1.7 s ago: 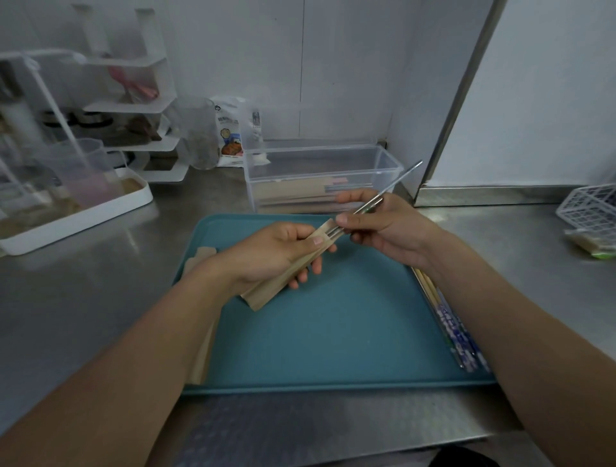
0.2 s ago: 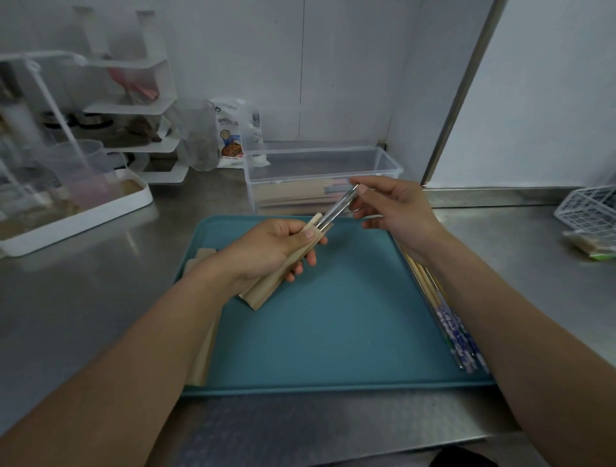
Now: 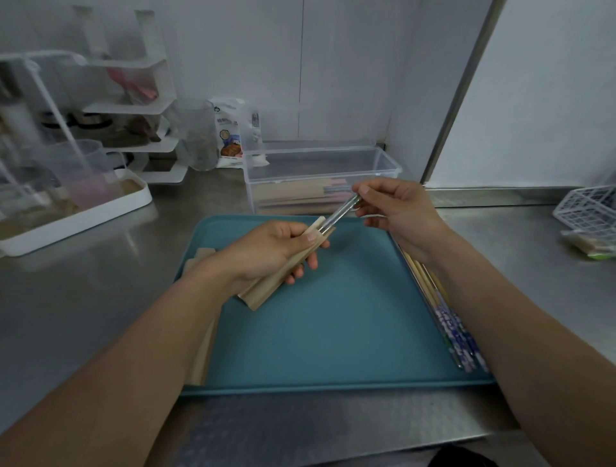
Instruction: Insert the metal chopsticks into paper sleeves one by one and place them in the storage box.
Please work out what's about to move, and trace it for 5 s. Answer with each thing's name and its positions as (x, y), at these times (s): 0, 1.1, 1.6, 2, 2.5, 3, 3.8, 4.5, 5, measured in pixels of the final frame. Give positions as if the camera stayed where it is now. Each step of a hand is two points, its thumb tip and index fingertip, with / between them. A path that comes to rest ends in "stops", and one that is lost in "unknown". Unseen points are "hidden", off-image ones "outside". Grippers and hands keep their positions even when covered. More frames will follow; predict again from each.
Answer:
brown paper sleeve: (284, 266) (292, 179) (290, 191) stops
metal chopstick: (326, 226) (336, 169) hidden hidden hidden hidden hidden hidden hidden
metal chopstick: (324, 224) (335, 166) hidden hidden hidden hidden hidden hidden hidden
brown paper sleeve: hidden (179, 329) (184, 319) (184, 317) (302, 258) (317, 257) (321, 262) (315, 248) (289, 247)
metal chopstick: hidden hidden hidden hidden hidden (423, 307) (430, 293) (391, 219) (383, 154)
brown paper sleeve: (203, 323) (203, 323) (203, 323) (234, 327) (198, 266) stops
left hand: (317, 231)/(327, 245) (233, 273)/(202, 269) (206, 264)/(210, 248) (191, 260)/(205, 261) (310, 241)/(323, 243) (335, 231)/(344, 248) (345, 240)/(349, 253) (329, 214)/(345, 235) (312, 198)/(325, 223)
right hand: (361, 190)/(353, 191) (363, 155)/(366, 156) (253, 251)/(266, 243) (220, 318)/(245, 295) (354, 229)/(357, 228) (381, 259)/(396, 262) (403, 256)/(422, 261) (384, 185)/(384, 160) (355, 163)/(346, 177)

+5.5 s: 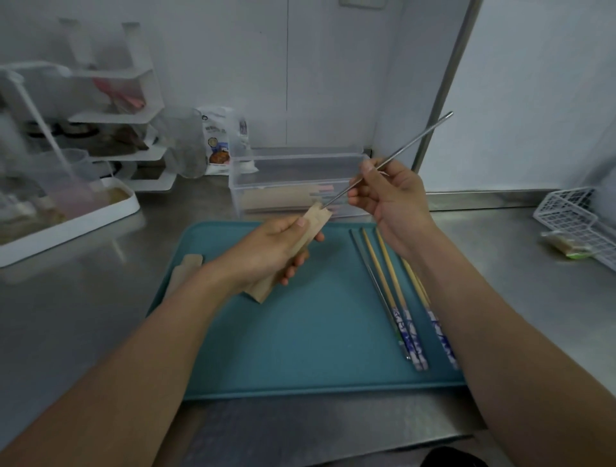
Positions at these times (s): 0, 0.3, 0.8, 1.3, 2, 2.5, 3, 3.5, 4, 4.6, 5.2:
brown paper sleeve: (288, 252) (286, 251) (286, 251) (284, 255) (276, 261) (275, 264) (284, 269) (285, 270) (284, 273) (281, 271) (298, 186)
metal chopstick: (388, 161) (380, 164) (378, 170) (344, 204) (306, 226) (305, 225) (321, 235) (322, 236) (324, 238) (324, 237) (352, 167)
metal chopstick: (378, 291) (378, 291) (378, 291) (378, 291) (379, 292) (381, 197) (388, 167) (393, 167) (358, 191) (354, 210) (352, 164)
left hand: (306, 215)/(321, 237) (303, 215)/(316, 237) (303, 215)/(322, 228) (306, 223)/(319, 242) (297, 228)/(308, 242) (296, 233)/(305, 241) (310, 240)/(323, 241) (311, 242)/(325, 240) (313, 246)/(328, 244) (313, 242)/(326, 242) (249, 167)/(254, 177)
right hand: (364, 166)/(360, 172) (350, 179)/(347, 181) (355, 177)/(352, 179) (364, 173)/(366, 168) (359, 268)/(367, 255) (356, 202)/(343, 182) (354, 174)/(343, 195) (365, 169)/(352, 181) (336, 206)/(333, 193) (386, 172)/(394, 159) (390, 149)/(386, 153)

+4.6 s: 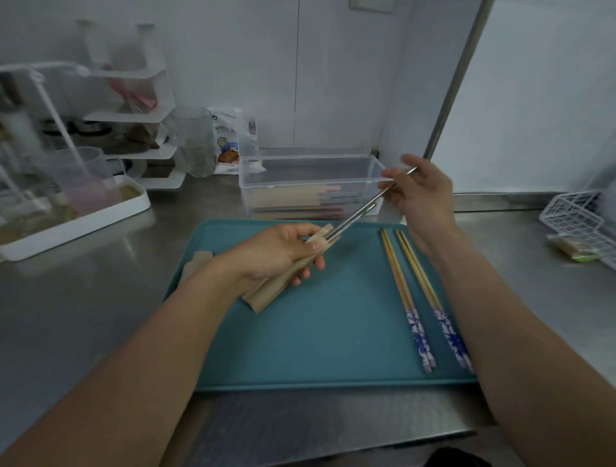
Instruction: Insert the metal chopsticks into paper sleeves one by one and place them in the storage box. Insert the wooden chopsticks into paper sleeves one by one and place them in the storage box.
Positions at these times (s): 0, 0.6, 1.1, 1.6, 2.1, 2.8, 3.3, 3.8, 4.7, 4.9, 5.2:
brown paper sleeve: (290, 269) (307, 185) (287, 192) stops
metal chopstick: (333, 236) (361, 168) hidden hidden hidden hidden hidden hidden hidden hidden hidden
metal chopstick: (362, 210) (361, 164) hidden hidden hidden hidden hidden hidden hidden hidden hidden
brown paper sleeve: (193, 267) (193, 267) (183, 326) (251, 288) (318, 270) (290, 265) (277, 274) (279, 277) (276, 287) (276, 287) (268, 278)
wooden chopstick with blue pattern: (408, 296) (408, 296) (408, 296) (408, 296) (397, 296) (398, 164) (384, 179) (388, 174) (334, 235) (313, 251) (293, 246)
wooden chopstick with blue pattern: (403, 298) (403, 298) (403, 298) (403, 298) (370, 289) (339, 254) stops
left hand: (322, 241)/(334, 240) (261, 165)/(265, 176) (219, 294)/(198, 262) (248, 238)/(246, 225) (317, 223)/(318, 226) (307, 231)/(321, 223) (308, 208)/(320, 252) (310, 210)/(322, 256) (323, 232)/(329, 272) (322, 231)/(327, 272) (305, 220)/(314, 250)
right hand: (394, 172)/(402, 160) (399, 150)/(394, 153) (344, 163)/(351, 148) (378, 238)/(376, 239) (381, 251)/(377, 249) (369, 173)/(354, 184) (369, 176)/(365, 176) (374, 172)/(369, 171) (393, 173)/(392, 169) (359, 192)/(343, 197) (345, 227)/(346, 207)

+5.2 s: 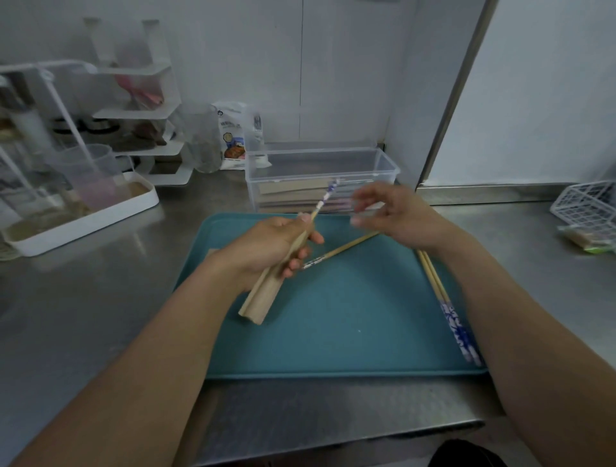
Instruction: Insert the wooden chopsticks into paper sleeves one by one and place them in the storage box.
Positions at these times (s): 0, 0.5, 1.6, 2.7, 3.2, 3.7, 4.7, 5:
brown paper sleeve: (275, 271) (263, 259) (287, 276) (270, 290) (308, 144) (292, 185) stops
brown paper sleeve: (211, 253) (211, 253) (211, 253) (211, 253) (211, 253) (188, 312) (281, 272) (286, 206)
wooden chopstick with blue pattern: (300, 239) (288, 216) (330, 239) (316, 240) (356, 146) hidden hidden hidden
wooden chopstick with blue pattern: (344, 248) (387, 152) (352, 211) (311, 237) (356, 139) hidden hidden hidden
wooden chopstick with blue pattern: (439, 294) (439, 294) (439, 294) (439, 294) (439, 294) (439, 294) (371, 236) (406, 136)
left hand: (311, 213)/(321, 243) (293, 213)/(307, 230) (328, 248)/(339, 257) (325, 246)/(333, 245) (232, 141)/(237, 165) (222, 287)/(201, 255) (281, 273)/(269, 286) (298, 226)/(275, 216)
right hand: (352, 220)/(352, 200) (386, 172)/(383, 168) (350, 210)/(344, 189) (349, 200)/(343, 190) (413, 142)/(416, 141) (383, 178)/(386, 172) (363, 207)/(352, 196) (361, 162)/(359, 163)

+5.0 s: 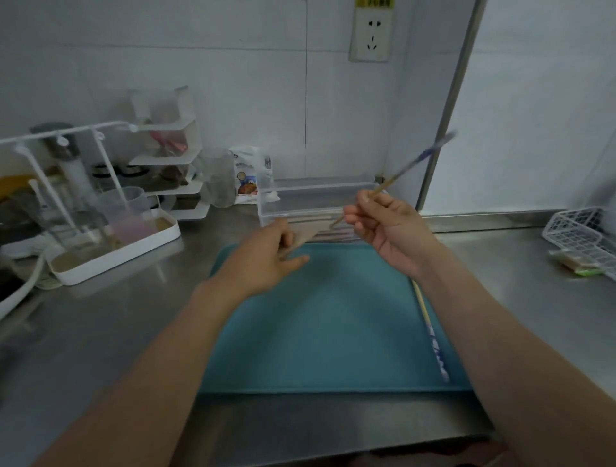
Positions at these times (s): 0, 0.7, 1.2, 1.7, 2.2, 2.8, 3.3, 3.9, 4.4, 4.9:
brown paper sleeve: (294, 238) (292, 255) (293, 260) (292, 263) (286, 283) (280, 276) (284, 275) (288, 283) (280, 283) (275, 286)
wooden chopstick with blue pattern: (392, 180) (375, 208) (345, 235) (315, 253) (317, 252) (312, 246) (315, 251) (324, 257) (316, 256) (312, 261)
wooden chopstick with blue pattern: (426, 317) (426, 317) (426, 317) (426, 317) (417, 314) (397, 187) (377, 208) (344, 234) (324, 243) (310, 257)
left hand: (305, 255)/(284, 247) (308, 255)/(295, 250) (312, 263)/(297, 258) (314, 267)/(293, 262) (311, 257)/(306, 267) (303, 258)/(298, 258) (308, 260)/(306, 258) (317, 265)/(315, 264) (308, 265)/(306, 266) (304, 270)/(302, 270)
right hand: (358, 199)/(355, 200) (363, 211)/(352, 219) (390, 200)/(393, 204) (361, 224)/(349, 224) (405, 292)/(414, 285) (364, 189)/(348, 193) (361, 204)/(347, 222) (322, 244)/(328, 222) (370, 208)/(374, 194) (358, 221)/(355, 213)

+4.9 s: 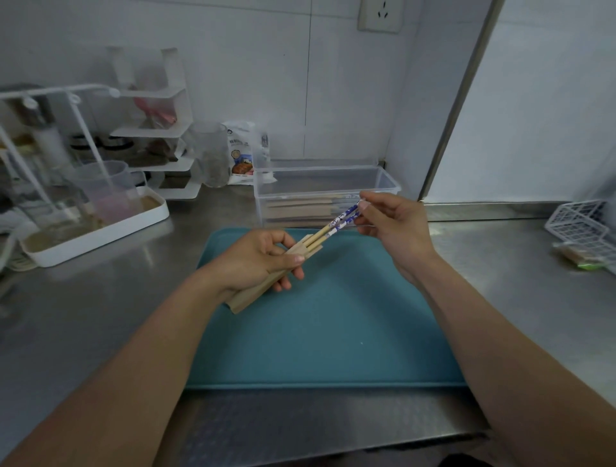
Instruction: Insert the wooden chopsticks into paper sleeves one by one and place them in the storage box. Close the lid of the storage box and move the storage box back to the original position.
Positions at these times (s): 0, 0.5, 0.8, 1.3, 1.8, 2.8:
brown paper sleeve: (272, 273) (272, 276) (293, 195) (302, 197) (292, 201) (280, 249)
wooden chopstick with blue pattern: (312, 247) (313, 248) (334, 188) (341, 197) (337, 209) hidden
wooden chopstick with blue pattern: (310, 243) (310, 244) (333, 182) (341, 193) (337, 207) hidden
clear plastic storage box: (326, 196) (326, 196) (326, 196) (321, 197) (322, 214) (312, 254)
clear plastic box lid: (318, 146) (318, 146) (318, 146) (318, 146) (324, 142) (306, 216)
left hand: (304, 257)/(301, 257) (303, 259)/(300, 259) (291, 184)/(276, 179) (262, 186)/(270, 178) (235, 198)/(247, 168) (250, 214)/(253, 206)
right hand: (362, 206)/(360, 197) (359, 211)/(355, 208) (388, 169)/(387, 171) (386, 175)/(388, 182) (404, 196)/(395, 177) (363, 224)/(358, 209)

